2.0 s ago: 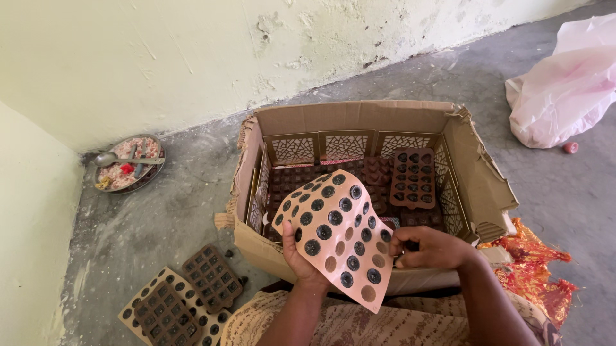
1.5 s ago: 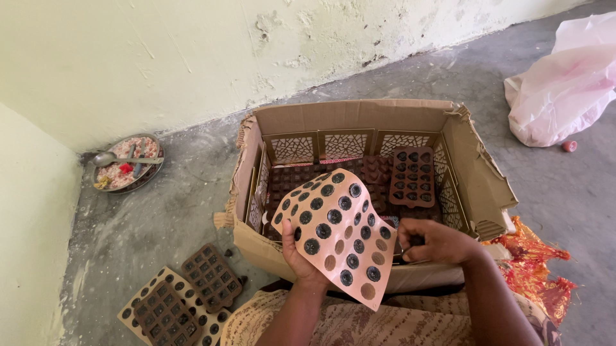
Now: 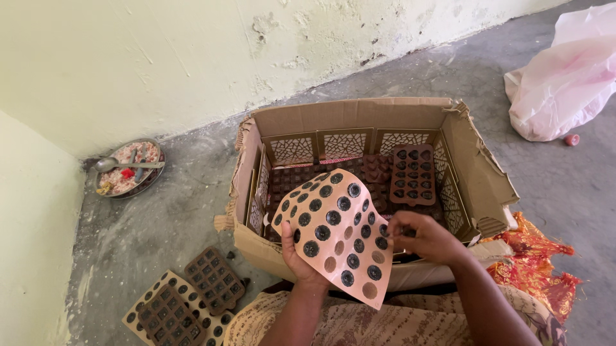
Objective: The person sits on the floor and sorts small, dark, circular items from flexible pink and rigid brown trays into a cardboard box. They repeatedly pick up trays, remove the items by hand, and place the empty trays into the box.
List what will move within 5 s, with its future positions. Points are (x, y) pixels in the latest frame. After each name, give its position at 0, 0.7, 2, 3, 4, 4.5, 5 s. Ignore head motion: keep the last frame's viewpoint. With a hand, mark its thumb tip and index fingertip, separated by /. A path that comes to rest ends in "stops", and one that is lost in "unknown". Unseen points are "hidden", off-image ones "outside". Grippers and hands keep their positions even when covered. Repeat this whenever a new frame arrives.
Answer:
handful of small dark round pieces: hidden hidden (404, 224) (391, 254) (400, 257) (376, 285) hidden
right hand: (389, 243)/(390, 236) (389, 247)/(390, 229) (411, 228)/(400, 212) (377, 270)/(378, 257) (389, 271)/(382, 257) (376, 304)/(371, 285) (392, 306)/(365, 291)

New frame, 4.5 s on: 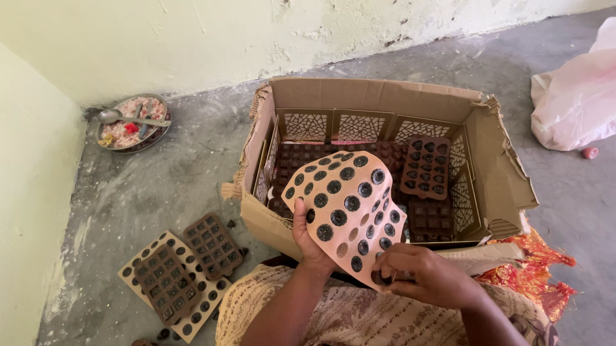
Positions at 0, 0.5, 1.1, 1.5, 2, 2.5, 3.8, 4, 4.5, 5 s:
pink flexible mold with round cavities: (345, 211) (345, 212) (345, 213) (347, 214) (347, 214) (328, 198) (175, 182) (179, 181) (193, 183) (197, 181)
left hand: (299, 200)/(330, 183) (298, 200)/(331, 184) (297, 200)/(328, 183) (298, 200)/(330, 182) (300, 200)/(332, 183) (279, 186)/(310, 165) (132, 213)/(138, 182) (139, 214)/(147, 182) (155, 210)/(165, 181) (158, 204)/(168, 175)
right hand: (385, 293)/(381, 274) (397, 297)/(372, 279) (383, 280)/(379, 279) (381, 281)/(378, 279) (382, 280)/(378, 280) (408, 261)/(402, 247) (331, 156)/(324, 147) (330, 139)/(333, 138) (327, 159)/(322, 145) (304, 196)/(307, 185)

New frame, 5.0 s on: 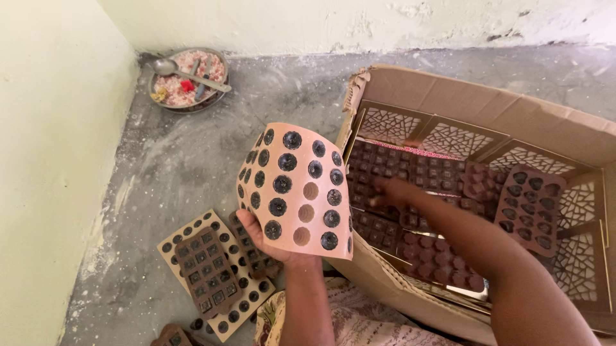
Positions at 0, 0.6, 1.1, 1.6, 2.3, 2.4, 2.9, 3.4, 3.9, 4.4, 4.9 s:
pink flexible mold with round cavities: (292, 188) (293, 193) (470, 320) (520, 340) (529, 340) (526, 337) (518, 341) outside (525, 343) (525, 343) (522, 339)
handful of small dark round pieces: hidden (485, 253) outside outside outside outside outside outside outside outside outside
left hand: (239, 209)/(259, 175) (236, 219)/(254, 181) (381, 302)/(429, 266) (448, 295)/(502, 282) (442, 296)/(501, 282) (441, 293)/(499, 279) (437, 295)/(493, 281) (445, 300)/(509, 289) (440, 295)/(496, 284) (441, 294)/(499, 285) (438, 293)/(493, 280)
right hand: (374, 205)/(379, 191) (493, 255)/(483, 243) outside outside outside outside outside outside outside outside outside

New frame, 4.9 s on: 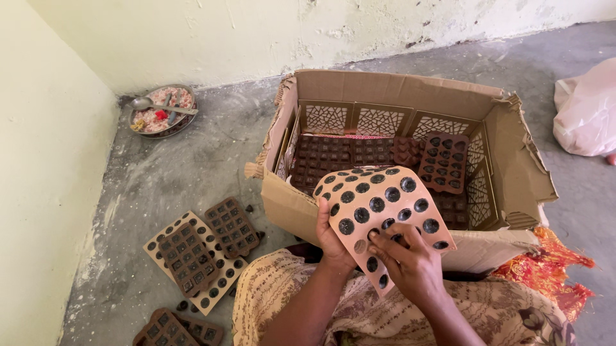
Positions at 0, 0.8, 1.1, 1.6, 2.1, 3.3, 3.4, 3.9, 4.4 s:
pink flexible mold with round cavities: (379, 217) (379, 218) (381, 218) (381, 217) (379, 214) (275, 180) (253, 180) (254, 176) (258, 173)
handful of small dark round pieces: (395, 240) (390, 245) (374, 247) hidden hidden hidden hidden hidden hidden
left hand: (322, 199)/(356, 184) (322, 198)/(361, 185) (322, 197)/(358, 185) (322, 197)/(356, 183) (319, 197)/(354, 183) (213, 195)/(247, 162) (195, 198)/(222, 164) (206, 190)/(229, 162) (212, 189)/(232, 162)
right hand: (372, 248)/(375, 238) (386, 255)/(388, 236) (370, 255)/(375, 252) (359, 257)/(363, 247) (351, 268)/(359, 248) (488, 197)/(481, 198) (465, 194)/(463, 197) (417, 208)/(425, 197) (390, 173)/(386, 159)

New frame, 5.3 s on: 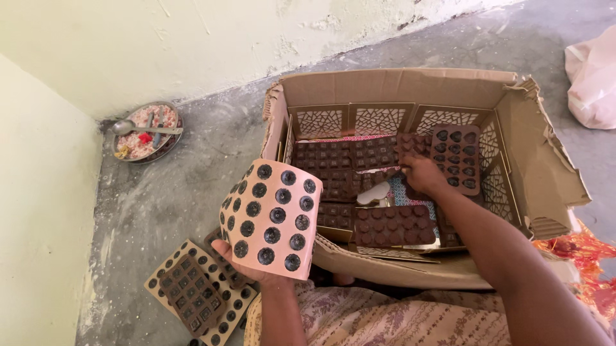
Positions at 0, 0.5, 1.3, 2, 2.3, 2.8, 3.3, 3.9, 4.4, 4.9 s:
brown mold with square cavities: (383, 180) (380, 184) (392, 184) (394, 184) stops
left hand: (215, 242)/(240, 210) (215, 242)/(239, 208) (218, 238)/(240, 203) (222, 238)/(241, 206) (224, 237)/(242, 205) (223, 243)/(243, 207) (224, 239)/(247, 205) (223, 238)/(252, 200) (222, 236)/(245, 199) (224, 238)/(249, 203)
right hand: (403, 170)/(402, 162) (404, 189)/(398, 180) (369, 209)/(352, 196) (380, 186)/(377, 175) (375, 185)/(362, 169) (368, 199)/(360, 192) (375, 208)/(366, 193) (364, 217)/(352, 180) (364, 213)/(356, 190) (354, 194)/(354, 187)

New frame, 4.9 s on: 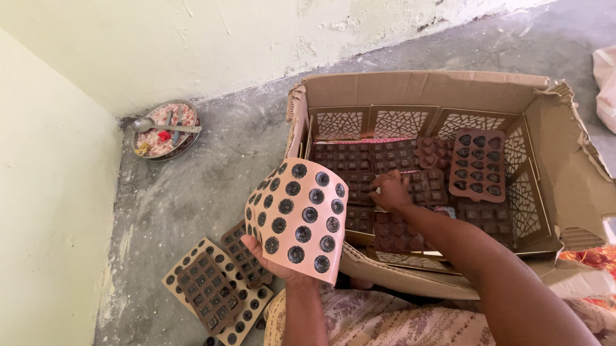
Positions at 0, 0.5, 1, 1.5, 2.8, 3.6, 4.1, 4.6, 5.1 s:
pink flexible mold with round cavities: (295, 215) (300, 213) (305, 216) (320, 224) (401, 173) (402, 185) (346, 136) (352, 174) (353, 179)
brown mold with square cavities: (420, 187) (388, 184) stops
left hand: (246, 238)/(272, 202) (248, 235)/(268, 201) (252, 238)/(275, 204) (266, 247)/(294, 206) (307, 232)/(348, 209) (306, 232)/(318, 205) (292, 227)/(310, 204) (285, 226)/(302, 203) (286, 223)/(304, 202)
right hand: (372, 197)/(372, 190) (368, 170)/(361, 164) (354, 194)/(333, 189) (386, 180)/(346, 193) (448, 167)/(421, 149) (400, 175)/(389, 168) (356, 142)/(335, 120) (350, 205)/(333, 187) (387, 178)/(393, 155)

